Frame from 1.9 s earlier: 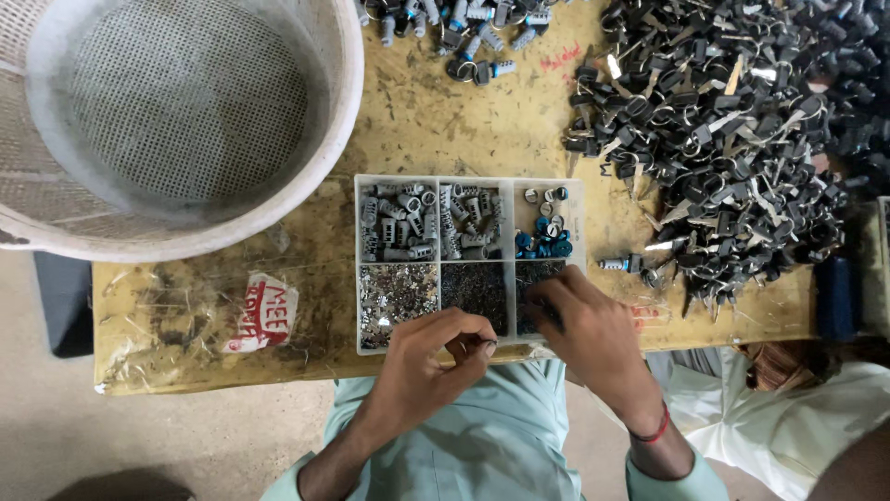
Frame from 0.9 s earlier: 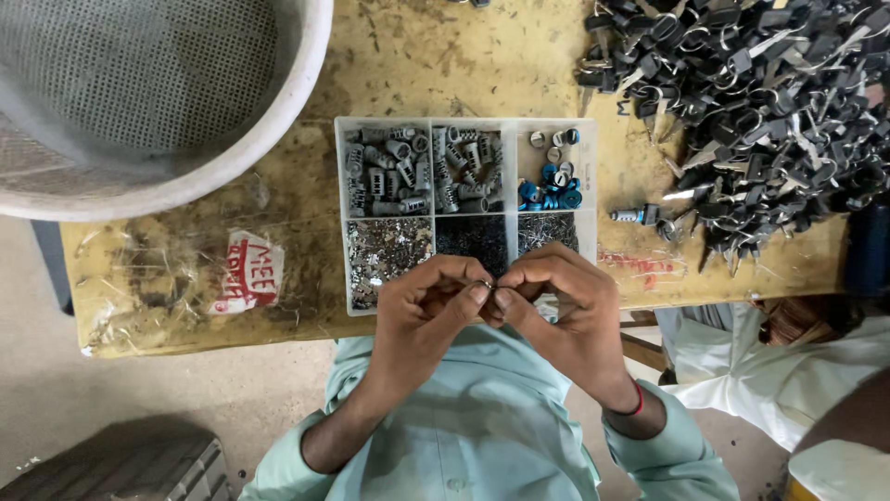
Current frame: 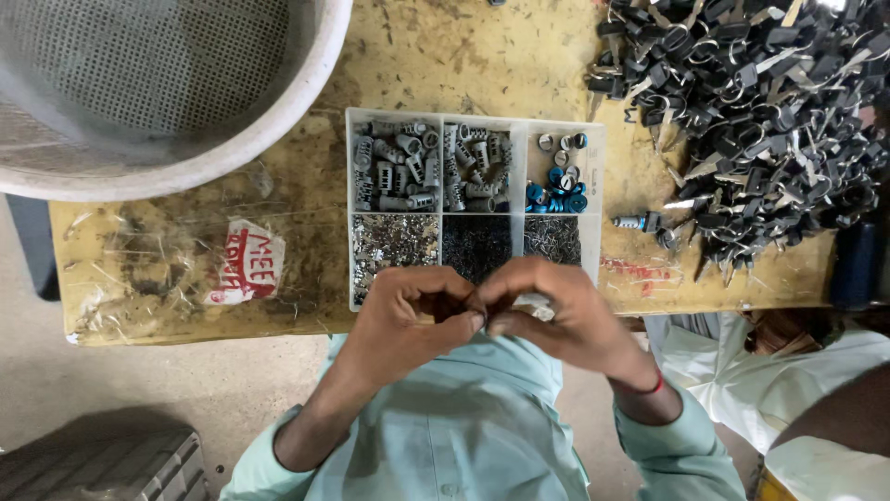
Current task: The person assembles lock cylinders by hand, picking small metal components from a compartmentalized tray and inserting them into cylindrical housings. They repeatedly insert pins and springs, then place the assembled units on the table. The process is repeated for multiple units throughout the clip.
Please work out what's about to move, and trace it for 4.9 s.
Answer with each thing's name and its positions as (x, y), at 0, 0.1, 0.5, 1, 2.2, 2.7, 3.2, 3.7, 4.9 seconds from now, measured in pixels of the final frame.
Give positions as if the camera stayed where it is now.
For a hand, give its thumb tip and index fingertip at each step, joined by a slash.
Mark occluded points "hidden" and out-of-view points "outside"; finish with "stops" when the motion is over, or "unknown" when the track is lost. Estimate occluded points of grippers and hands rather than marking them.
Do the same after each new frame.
black-headed keys on a ring with a lock cylinder attached: (651, 223) (651, 223) (651, 223) (651, 223) (651, 223) (651, 223) (651, 223) (651, 223) (512, 264)
grey lock cylinder: hidden hidden (511, 195) (505, 292) (517, 287) (507, 296) (512, 280) (524, 298) (512, 292)
blue cylinder cap: hidden hidden hidden hidden hidden hidden (520, 277) (531, 294) (520, 295)
left hand: (475, 319)/(474, 315) (467, 315)/(474, 308) (464, 298)/(469, 291) (485, 302)/(480, 301) (512, 325)/(503, 284) (493, 298)/(497, 295) (493, 313)/(505, 296) (502, 314)/(516, 287) (513, 306)/(510, 285)
right hand: (496, 325)/(491, 297) (505, 259)/(486, 248) (515, 216)/(523, 187) (535, 292)/(506, 270) (518, 298)/(524, 270) (578, 154)/(587, 147) (541, 280)/(531, 264) (535, 311)/(538, 277) (507, 338)/(532, 263)

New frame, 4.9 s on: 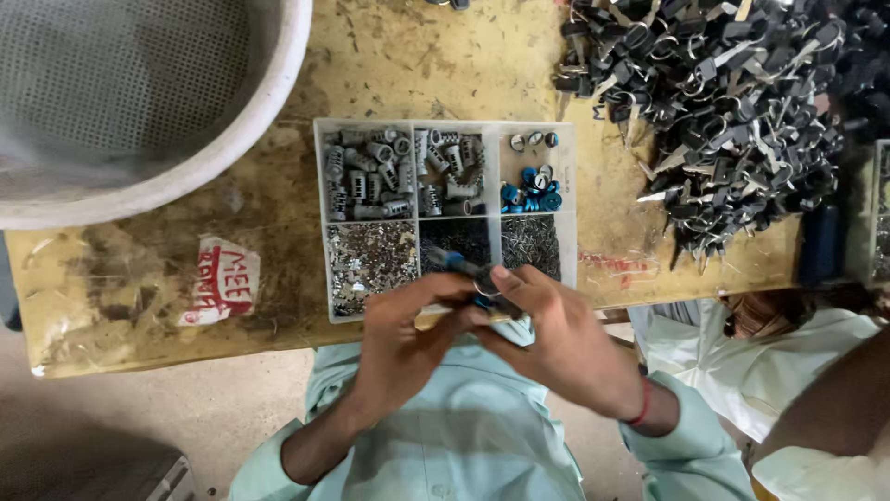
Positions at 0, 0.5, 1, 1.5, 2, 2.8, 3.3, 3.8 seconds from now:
left hand: (475, 312)/(472, 291) (382, 277)/(378, 267) (395, 291)/(376, 284) (391, 283)/(389, 268) (439, 285)/(445, 271) (464, 283)/(468, 268) (454, 285)/(450, 272) (451, 286)/(449, 272)
right hand: (473, 343)/(491, 268) (475, 282)/(466, 245) (456, 273)/(465, 261) (456, 276)/(459, 262) (489, 265)/(484, 264) (490, 276)/(481, 282) (481, 283)/(478, 263) (488, 283)/(483, 260)

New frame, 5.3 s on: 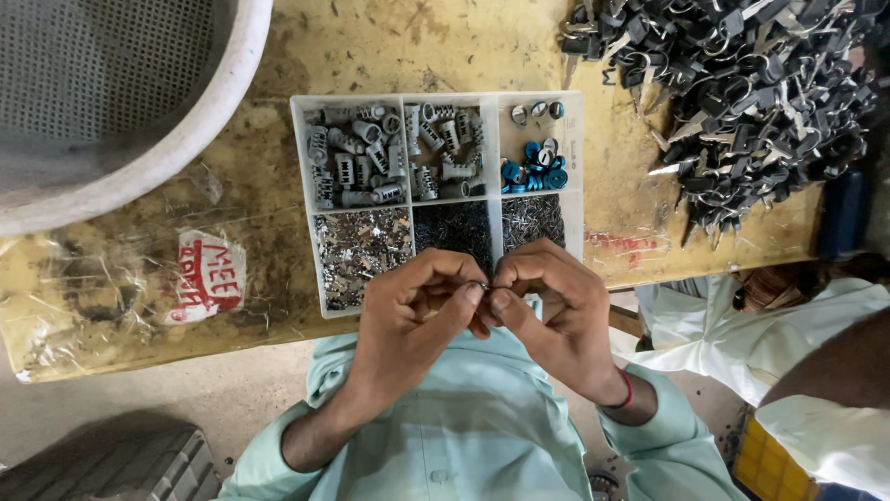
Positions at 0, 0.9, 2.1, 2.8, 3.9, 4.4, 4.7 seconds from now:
grey lock cylinder: hidden hidden (533, 282) (480, 293) (477, 296) (456, 282) (452, 283)
blue cylinder cap: hidden hidden hidden hidden (486, 295) (465, 284) (463, 285)
left hand: (471, 290)/(481, 282) (451, 289)/(452, 287) (467, 291)/(455, 295) (472, 300)/(475, 290) (478, 313)/(489, 261) (471, 294)/(475, 268) (475, 297)/(478, 267)
right hand: (501, 297)/(505, 283) (478, 158)/(482, 137) (504, 300)/(483, 282) (542, 120)/(553, 108) (503, 303)/(496, 265) (647, 94)/(648, 74) (624, 185)/(637, 160)

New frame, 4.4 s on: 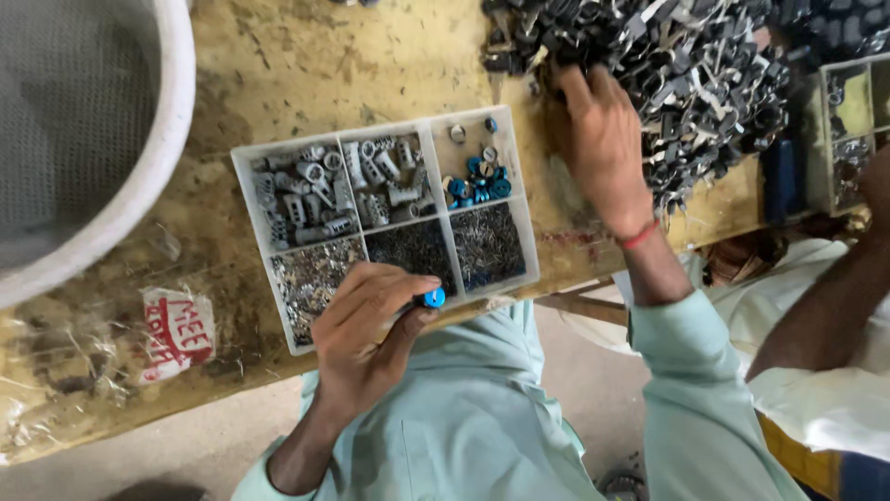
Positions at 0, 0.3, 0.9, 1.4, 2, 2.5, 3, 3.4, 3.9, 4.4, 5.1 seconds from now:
grey lock cylinder: (424, 298) (422, 299) (437, 299) (494, 267) (565, 227) stops
blue cylinder cap: (434, 298) (433, 299) (446, 297) (456, 313) (567, 214) stops
left hand: (430, 306)/(426, 281) (434, 309)/(431, 280) (430, 310)/(434, 286) (422, 338)/(439, 303) (340, 292)/(334, 276) (335, 292)/(315, 273) (332, 297)/(322, 301) (356, 316)/(336, 307) (399, 294)/(377, 268) (415, 302)/(410, 274) (416, 312)/(415, 301)
right hand: (571, 96)/(569, 79) (566, 183)/(572, 158) (565, 191)/(564, 176) (482, 314)/(471, 273) (554, 298)/(579, 248) (477, 500)/(451, 494) (433, 263)/(435, 252) (445, 269)/(441, 260) (442, 290)/(438, 295) (447, 288)/(435, 296) (455, 287)/(456, 274)

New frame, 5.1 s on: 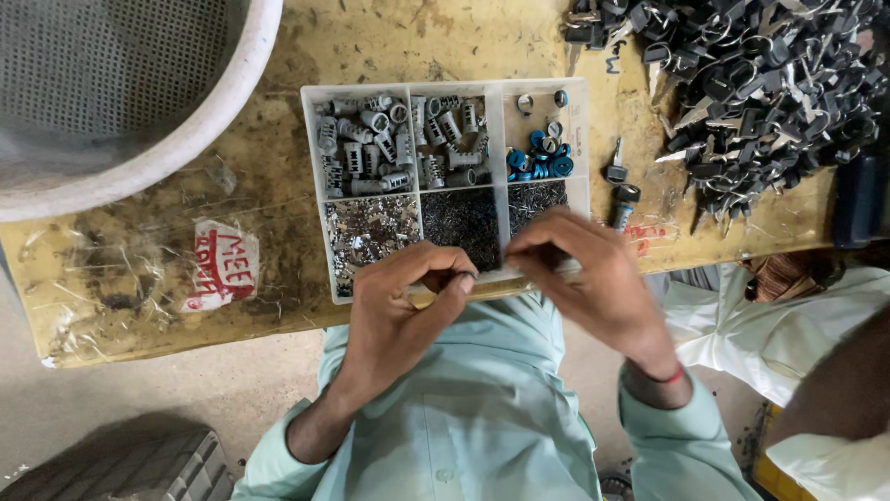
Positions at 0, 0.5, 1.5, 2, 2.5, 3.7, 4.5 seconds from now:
left hand: (463, 281)/(464, 269) (474, 277)/(475, 267) (470, 295)/(474, 287) (453, 280)/(462, 276) (463, 280)/(469, 273) (487, 284)/(475, 246) (477, 276)/(480, 265)
right hand: (508, 260)/(511, 247) (532, 260)/(534, 248) (489, 301)/(493, 281) (462, 157)/(463, 142) (484, 168)/(463, 151) (484, 264)/(484, 228) (530, 111)/(532, 95)

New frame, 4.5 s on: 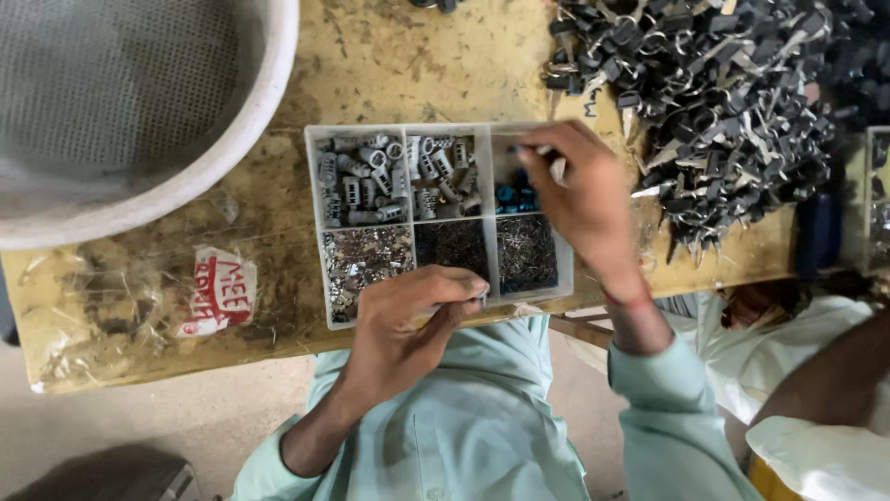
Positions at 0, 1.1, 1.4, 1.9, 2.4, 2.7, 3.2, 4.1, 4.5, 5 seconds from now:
black-headed keys on a ring: (598, 214) (598, 214) (599, 215) (572, 251) (532, 303) (550, 290) (596, 253) hidden hidden hidden
grey lock cylinder: (480, 298) (472, 327) (462, 305) (462, 310) (470, 309) (450, 312) (598, 340) hidden hidden hidden
blue cylinder cap: (513, 149) (481, 325) (474, 305) (475, 311) (481, 309) (459, 312) (598, 320) hidden hidden hidden
left hand: (468, 304)/(471, 294) (482, 336)/(497, 299) (468, 311)/(477, 287) (464, 316)/(475, 295) (472, 318)/(478, 286) (448, 325)/(452, 293) (433, 318)/(417, 235) (380, 306)/(367, 287) (439, 293)/(441, 281) (448, 288)/(450, 271)
right hand: (517, 153)/(518, 139) (494, 322)/(497, 284) (601, 229)/(620, 203) (602, 198)/(602, 189) (517, 300)/(526, 281) (506, 300)/(488, 282) (593, 239)/(548, 189) (463, 280)/(459, 257) (479, 270)/(472, 261) (474, 281)/(466, 287)

